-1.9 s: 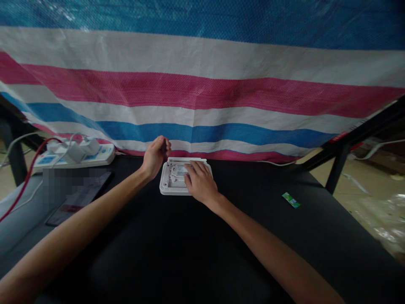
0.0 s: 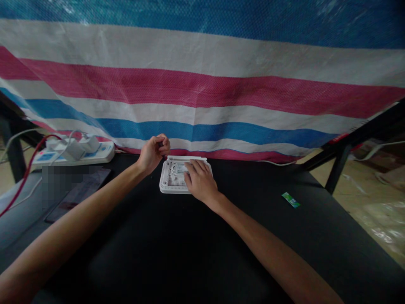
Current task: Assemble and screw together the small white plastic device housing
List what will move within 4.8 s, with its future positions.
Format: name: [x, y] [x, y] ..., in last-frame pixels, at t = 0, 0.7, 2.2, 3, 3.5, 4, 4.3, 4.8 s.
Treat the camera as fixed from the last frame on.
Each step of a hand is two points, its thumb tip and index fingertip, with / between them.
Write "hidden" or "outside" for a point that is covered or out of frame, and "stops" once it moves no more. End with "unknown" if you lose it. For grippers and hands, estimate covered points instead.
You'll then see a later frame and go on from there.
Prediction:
left hand: [165, 139]/[163, 145] [166, 137]/[162, 143] [166, 137]/[166, 141] [169, 136]/[169, 148] [167, 137]/[166, 147] [168, 134]/[167, 140] stops

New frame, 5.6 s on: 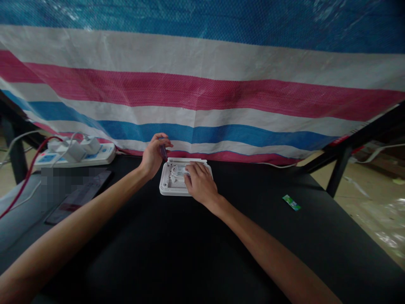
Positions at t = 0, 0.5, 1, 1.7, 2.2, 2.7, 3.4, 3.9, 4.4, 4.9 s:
left hand: [166, 142]/[165, 137] [166, 140]/[159, 137] [166, 139]/[160, 137] [169, 140]/[167, 138] [171, 142]/[168, 147] [166, 136]/[169, 148] [167, 139]/[165, 143] [167, 138]/[166, 146] stops

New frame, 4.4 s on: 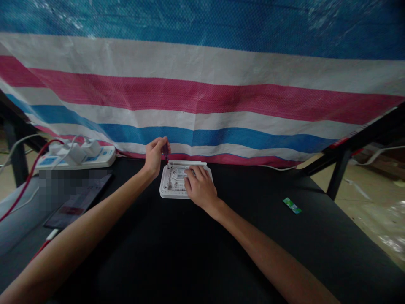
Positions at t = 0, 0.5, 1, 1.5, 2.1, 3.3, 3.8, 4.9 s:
left hand: [169, 138]/[169, 147] [169, 139]/[168, 149] [171, 140]/[168, 150] [169, 142]/[169, 152] [179, 144]/[175, 151] [176, 147]/[172, 157] [172, 145]/[172, 142] [173, 142]/[175, 146]

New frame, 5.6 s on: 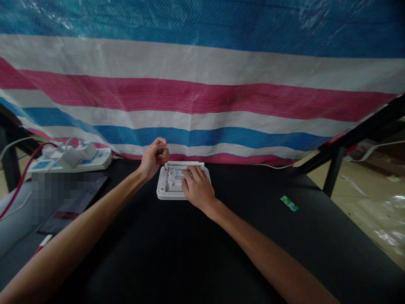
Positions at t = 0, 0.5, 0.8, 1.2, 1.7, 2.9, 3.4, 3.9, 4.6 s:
small purple-handled screwdriver: [162, 154] [162, 157] [164, 159] [164, 158] [164, 158] [166, 160] [167, 160] [166, 162] [169, 159]
left hand: [168, 144]/[164, 146] [169, 150]/[169, 146] [172, 149]/[172, 146] [172, 147]/[173, 149] [169, 146]/[170, 150] [171, 149]/[175, 151] [174, 149]/[177, 153] [172, 150]/[178, 153] [176, 149]/[179, 152]

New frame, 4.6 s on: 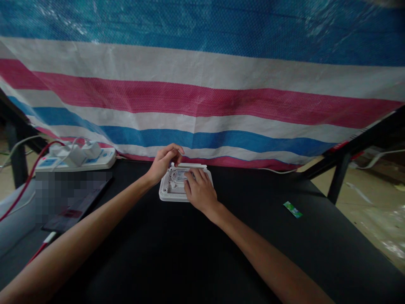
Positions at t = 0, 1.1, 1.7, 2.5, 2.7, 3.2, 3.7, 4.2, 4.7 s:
left hand: [179, 150]/[183, 153] [177, 149]/[178, 149] [173, 154]/[174, 150] [173, 146]/[175, 150] [170, 144]/[174, 150] [170, 143]/[169, 147] [170, 144]/[174, 157] [172, 145]/[169, 157] [176, 147]/[173, 159]

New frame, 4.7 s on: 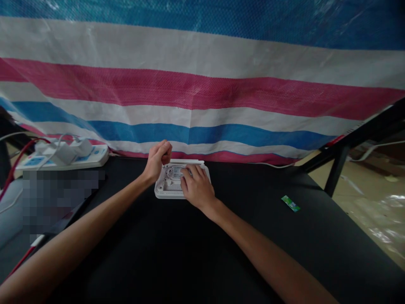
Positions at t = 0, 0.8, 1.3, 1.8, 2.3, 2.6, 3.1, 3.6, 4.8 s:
small purple-handled screwdriver: [163, 158] [164, 157] [162, 154] [163, 154] [163, 154] [162, 155] [163, 155] [160, 153] [151, 163]
left hand: [171, 143]/[167, 155] [173, 150]/[175, 144] [169, 148]/[170, 142] [168, 148]/[170, 143] [168, 149]/[171, 144] [164, 147]/[169, 141] [164, 147]/[171, 144] [165, 151]/[171, 144] [159, 156]/[163, 155]

